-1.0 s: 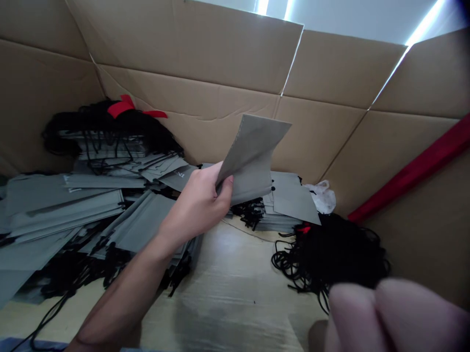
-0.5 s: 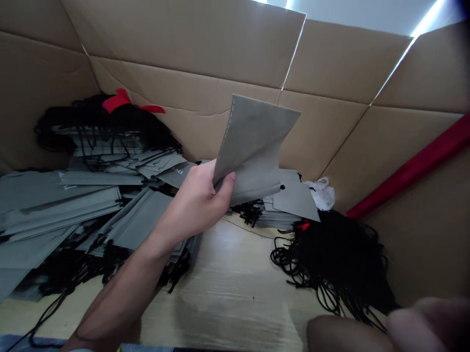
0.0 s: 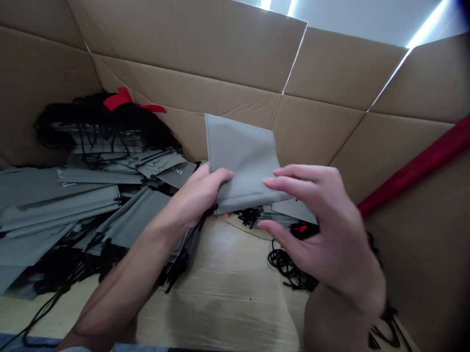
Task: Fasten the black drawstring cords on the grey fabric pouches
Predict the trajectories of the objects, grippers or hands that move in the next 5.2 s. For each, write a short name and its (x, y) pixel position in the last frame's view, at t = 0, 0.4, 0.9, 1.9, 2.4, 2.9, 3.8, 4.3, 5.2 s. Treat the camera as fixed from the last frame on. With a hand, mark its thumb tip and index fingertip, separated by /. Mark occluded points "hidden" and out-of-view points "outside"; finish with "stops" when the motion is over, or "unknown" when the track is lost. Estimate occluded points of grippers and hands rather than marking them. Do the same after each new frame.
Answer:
grey INTEX pouch with black drawstring: (243, 164) (254, 189) (251, 202) (260, 246) (256, 240) (266, 272) (237, 278) (230, 274) (226, 285)
left hand: (236, 171)/(234, 175) (245, 174)/(241, 168) (229, 187)/(227, 182) (265, 194)/(263, 207) (266, 191)/(262, 193) (257, 203)/(264, 201) (252, 212)/(254, 210) (253, 208)/(260, 213) (251, 216)/(256, 216)
right hand: (270, 220)/(263, 195) (273, 186)/(264, 187) (285, 185)/(280, 182) (274, 190)/(269, 189) (272, 193)/(267, 194) (270, 201)/(266, 200) (265, 208)/(262, 207) (269, 207)/(262, 210) (266, 216)/(264, 215)

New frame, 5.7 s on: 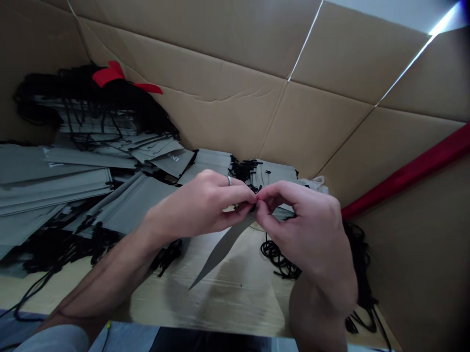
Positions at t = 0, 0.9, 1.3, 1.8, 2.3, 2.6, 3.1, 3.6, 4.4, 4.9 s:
grey INTEX pouch with black drawstring: (222, 246) (205, 274) (218, 242) (220, 241) (211, 235) (215, 243) (233, 243) (216, 239) (226, 224) (231, 223)
left hand: (249, 203)/(254, 206) (249, 210)/(254, 208) (250, 202)/(255, 206) (248, 205)/(254, 203) (250, 200)/(259, 201) (252, 199)/(260, 206) (256, 196)/(260, 197) (257, 201)/(258, 200) (259, 200)/(258, 196) (254, 206)/(258, 196)
right hand: (263, 203)/(257, 206) (263, 209)/(259, 207) (267, 200)/(259, 207) (268, 205)/(261, 209) (270, 199)/(265, 204) (267, 199)/(260, 207) (273, 193)/(266, 193) (273, 192)/(268, 196) (272, 185)/(272, 186) (274, 187)/(273, 186)

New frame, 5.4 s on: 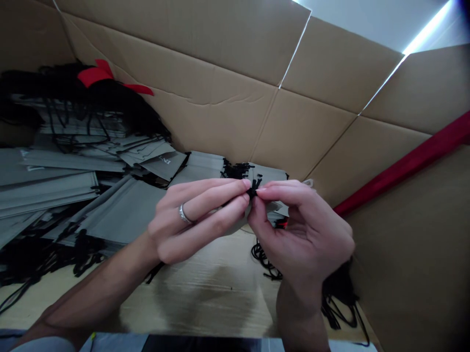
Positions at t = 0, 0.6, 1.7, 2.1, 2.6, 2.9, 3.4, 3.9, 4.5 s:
grey INTEX pouch with black drawstring: (219, 233) (203, 245) (206, 268) (226, 277) (231, 277) (220, 280) (217, 247) (210, 251) (202, 262)
right hand: (259, 198)/(257, 198) (259, 197)/(256, 200) (258, 201)/(255, 207) (258, 199)/(255, 201) (253, 205)/(254, 205) (257, 204)/(259, 203) (253, 214)/(256, 187) (256, 218)/(253, 213) (247, 224)/(247, 218)

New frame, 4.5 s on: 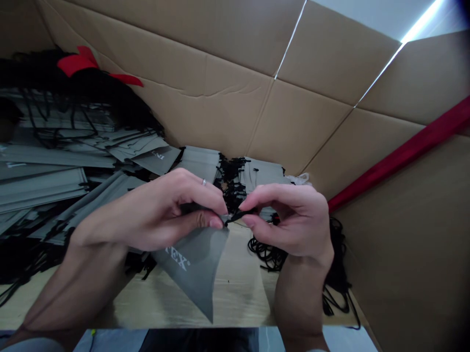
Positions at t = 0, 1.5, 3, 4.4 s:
grey INTEX pouch with black drawstring: (195, 256) (202, 241) (189, 259) (163, 291)
left hand: (224, 218)/(222, 233) (223, 204)/(219, 217) (226, 206)/(208, 221) (224, 212)/(211, 225)
right hand: (241, 216)/(241, 210) (259, 187)/(256, 196) (244, 192)/(230, 199) (238, 214)/(230, 213)

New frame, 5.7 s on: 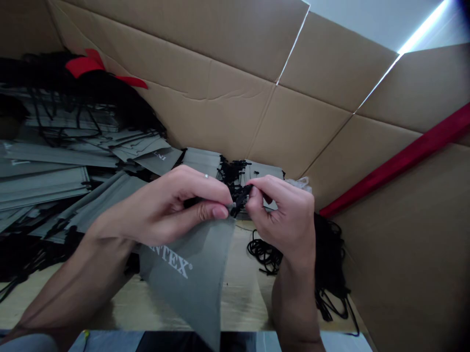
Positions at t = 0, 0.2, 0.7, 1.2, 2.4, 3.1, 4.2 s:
grey INTEX pouch with black drawstring: (189, 266) (188, 268) (170, 275) (182, 272) (151, 239) (236, 237) (245, 242)
right hand: (256, 189)/(244, 195) (255, 189)/(241, 190) (237, 215)/(233, 218) (235, 201)/(229, 201) (216, 202)/(216, 200) (245, 185)/(243, 186) (250, 196)/(247, 195)

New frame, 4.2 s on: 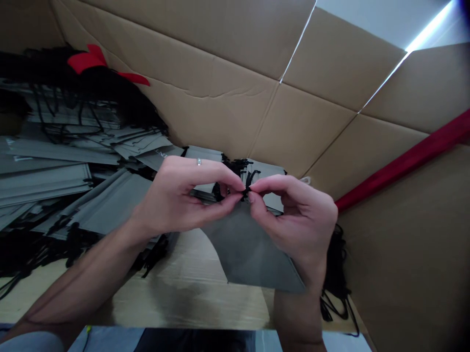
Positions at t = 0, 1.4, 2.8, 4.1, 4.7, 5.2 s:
grey INTEX pouch with black drawstring: (248, 242) (246, 241) (247, 278) (223, 270) (207, 278) (228, 273)
left hand: (239, 197)/(246, 196) (238, 203)/(241, 206) (234, 204)/(238, 206) (231, 209)/(245, 203) (240, 202)/(244, 202) (233, 209)/(242, 212)
right hand: (253, 196)/(250, 195) (252, 206)/(246, 202) (248, 208)/(245, 204) (254, 199)/(254, 197) (257, 200)/(256, 204) (255, 203)/(248, 208)

